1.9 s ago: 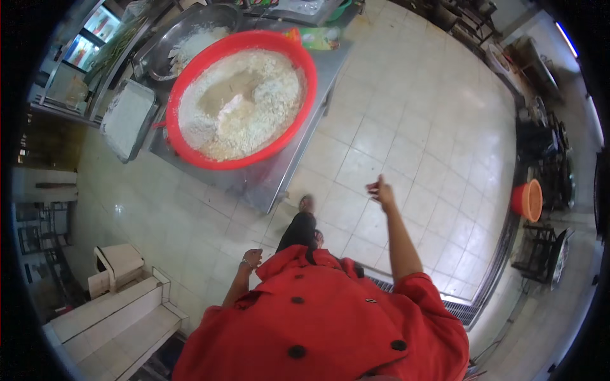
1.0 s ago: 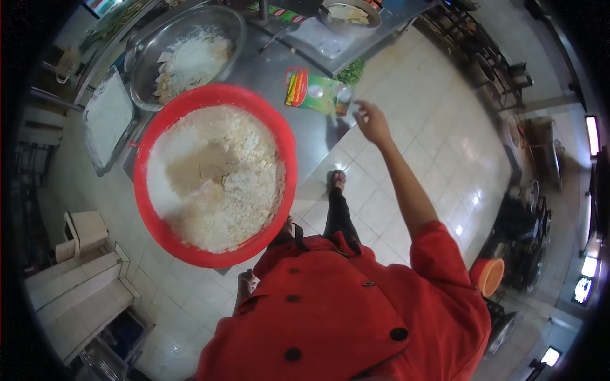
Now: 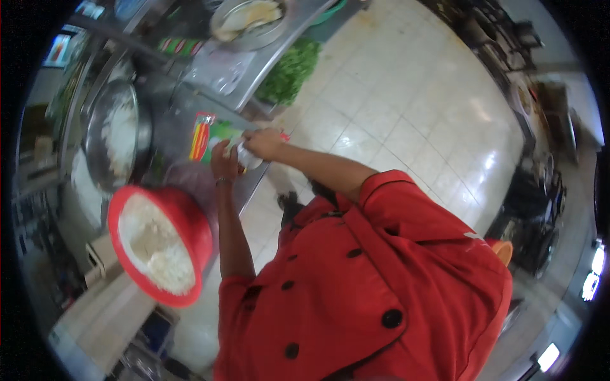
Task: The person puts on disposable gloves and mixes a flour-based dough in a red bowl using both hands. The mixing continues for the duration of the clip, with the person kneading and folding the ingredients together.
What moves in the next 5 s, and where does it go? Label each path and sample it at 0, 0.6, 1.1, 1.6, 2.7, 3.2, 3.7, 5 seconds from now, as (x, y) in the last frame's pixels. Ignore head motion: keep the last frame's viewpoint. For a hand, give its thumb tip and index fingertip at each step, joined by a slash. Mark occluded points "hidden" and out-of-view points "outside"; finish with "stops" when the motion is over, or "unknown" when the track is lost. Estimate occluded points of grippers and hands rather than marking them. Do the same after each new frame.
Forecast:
clear plastic glove: hidden (250, 149) (243, 146) (244, 159) (299, 191) (310, 226) (336, 222) (452, 189)
left hand: (235, 148)/(228, 141) (243, 146)/(241, 145) (243, 146)/(237, 142) (245, 151)/(237, 143) (285, 200)/(280, 195) (315, 246)/(303, 236) (332, 222)/(329, 215) (443, 177)/(438, 172)
right hand: (252, 148)/(250, 147) (251, 141)/(250, 135) (245, 142)/(243, 138) (250, 162)/(249, 158) (314, 175)/(314, 176) (308, 228)/(313, 227) (343, 225)/(342, 217) (464, 184)/(461, 182)

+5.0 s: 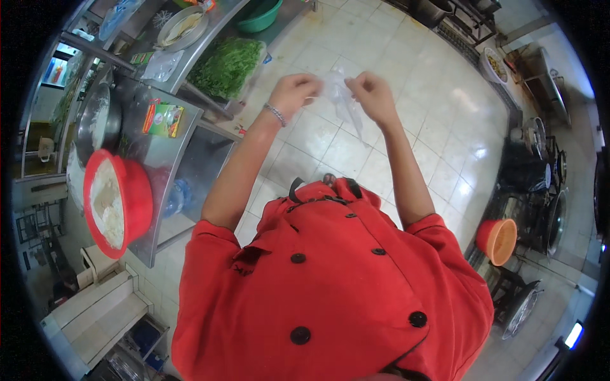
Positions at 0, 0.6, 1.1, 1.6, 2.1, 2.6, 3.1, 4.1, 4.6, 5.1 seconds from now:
clear plastic glove: (341, 97) (313, 90) (264, 51) (272, 47) (196, 206) (185, 94) (189, 85) (158, 57) (142, 44) (183, 14)
left hand: (321, 84)/(321, 86) (313, 116)/(311, 112) (287, 84)/(292, 80) (256, 84)/(247, 81) (179, 85)/(193, 92) (189, 139)/(176, 148) (233, 124)/(215, 119) (173, 92)/(155, 83) (161, 63)/(150, 65) (189, 56)/(185, 55)
right hand: (348, 84)/(352, 87) (322, 80)/(306, 80) (268, 32)/(245, 41) (316, 14)/(260, 0) (210, 182)/(179, 163) (176, 50)/(182, 35) (158, 58)/(136, 37) (170, 10)/(132, 14) (145, 12)/(122, 24) outside

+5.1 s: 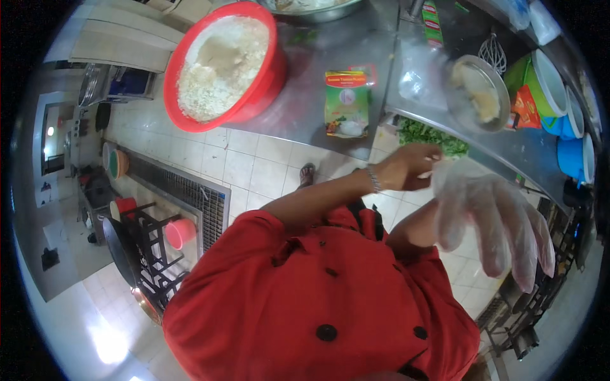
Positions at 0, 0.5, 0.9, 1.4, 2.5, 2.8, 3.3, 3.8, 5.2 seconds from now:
clear plastic glove: (486, 214) (408, 143) (382, 134) (375, 134) (365, 142) (354, 161) (399, 142) (392, 184) (358, 239)
clear plastic glove: hidden hidden hidden (343, 122) (343, 131) (339, 129) (347, 166) (341, 153) (306, 222)
left hand: (433, 171)/(436, 162) (345, 133)/(342, 129) (341, 126)/(339, 121) (337, 118)/(337, 105) (338, 127)/(332, 118) (335, 123)/(331, 115) (357, 132)/(365, 126) (316, 129)/(319, 130) (289, 194)/(292, 189)
right hand: (528, 242)/(538, 240) (399, 120)/(394, 114) (360, 131)/(357, 121) (352, 132)/(353, 122) (347, 128)/(346, 127) (328, 155)/(326, 151) (367, 128)/(364, 119) (366, 160)/(366, 160) (324, 221)/(337, 205)

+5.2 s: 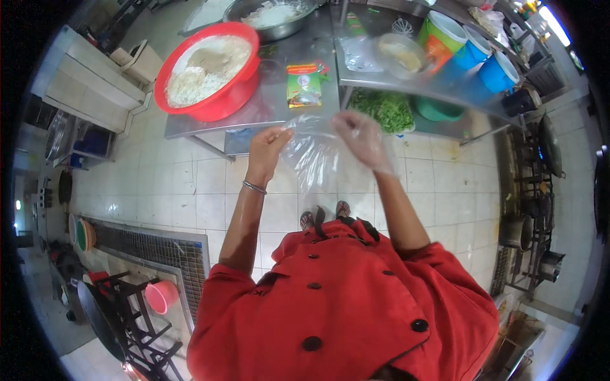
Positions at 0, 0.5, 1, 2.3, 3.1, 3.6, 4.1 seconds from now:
clear plastic glove: (364, 140) (354, 166) (361, 173) (332, 147) (354, 112) (340, 112) (345, 108)
clear plastic glove: (313, 152) (326, 159) (331, 163) (306, 97) (329, 56) (301, 62) (279, 65)
left hand: (291, 134)/(292, 132) (323, 169)/(316, 168) (324, 168)/(323, 162) (315, 119)/(313, 101) (362, 64)/(352, 42) (339, 48)/(294, 33) (324, 33)/(254, 38)
right hand: (332, 128)/(336, 121) (326, 161)/(332, 159) (342, 162)/(345, 163) (312, 140)/(311, 134) (330, 92)/(332, 89) (317, 88)/(317, 87) (311, 90)/(306, 90)

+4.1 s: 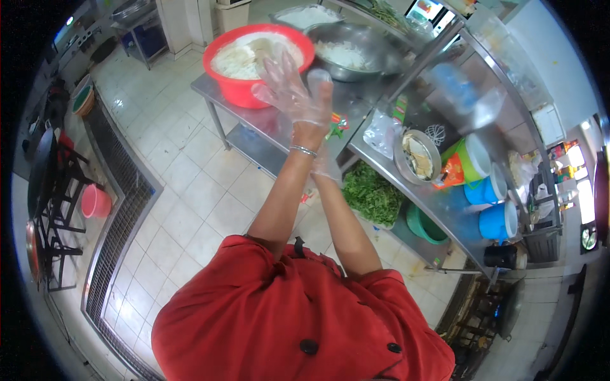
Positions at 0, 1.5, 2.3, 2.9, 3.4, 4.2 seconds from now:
clear plastic glove: (326, 164) (186, 95) (294, 79) (299, 82) (304, 84) (298, 85)
clear plastic glove: (294, 90) (118, 77) (236, 48) (242, 48) (250, 56) (245, 52)
flour dough mixture: (250, 57) (250, 57) (255, 68) (255, 81) (261, 83) (256, 80)
left hand: (339, 83)/(284, 53) (109, 59)/(89, 67) (253, 42)/(250, 42) (262, 40)/(265, 49) (266, 47)/(270, 55) (261, 45)/(258, 54)
right hand: (308, 130)/(305, 128) (165, 95)/(168, 88) (282, 67)/(292, 64) (296, 64)/(302, 76) (297, 66)/(307, 77) (295, 74)/(299, 85)

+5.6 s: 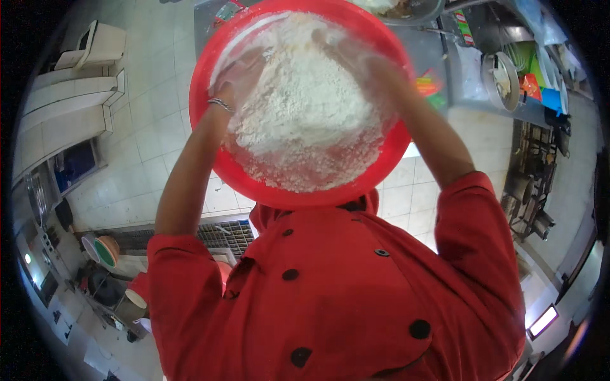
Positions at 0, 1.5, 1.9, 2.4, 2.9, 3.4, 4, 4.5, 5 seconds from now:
clear plastic glove: (351, 57) (394, 128) (374, 77) (373, 84) (359, 46) (358, 59) (343, 45) (381, 58) (338, 40)
clear plastic glove: (240, 76) (230, 151) (244, 92) (247, 70) (234, 58) (240, 73) (227, 75) (234, 62) (247, 65)
flour dough mixture: (303, 103) (301, 106) (304, 103) (308, 95) (301, 97) (302, 95) (295, 90) (304, 94) (305, 100)
left hand: (242, 75)/(249, 59) (238, 115)/(241, 104) (259, 61)/(247, 77) (270, 47)/(278, 41) (265, 49)/(273, 42) (265, 51)/(264, 43) (250, 53)/(258, 54) (270, 61)/(262, 57) (265, 55)/(251, 49)
right hand: (335, 49)/(334, 48) (386, 86)/(370, 88) (360, 44)/(359, 50) (347, 46)/(346, 48) (332, 43)/(334, 34) (341, 57)/(345, 55) (320, 51)/(324, 46) (349, 60)/(348, 45) (324, 44)/(325, 45)

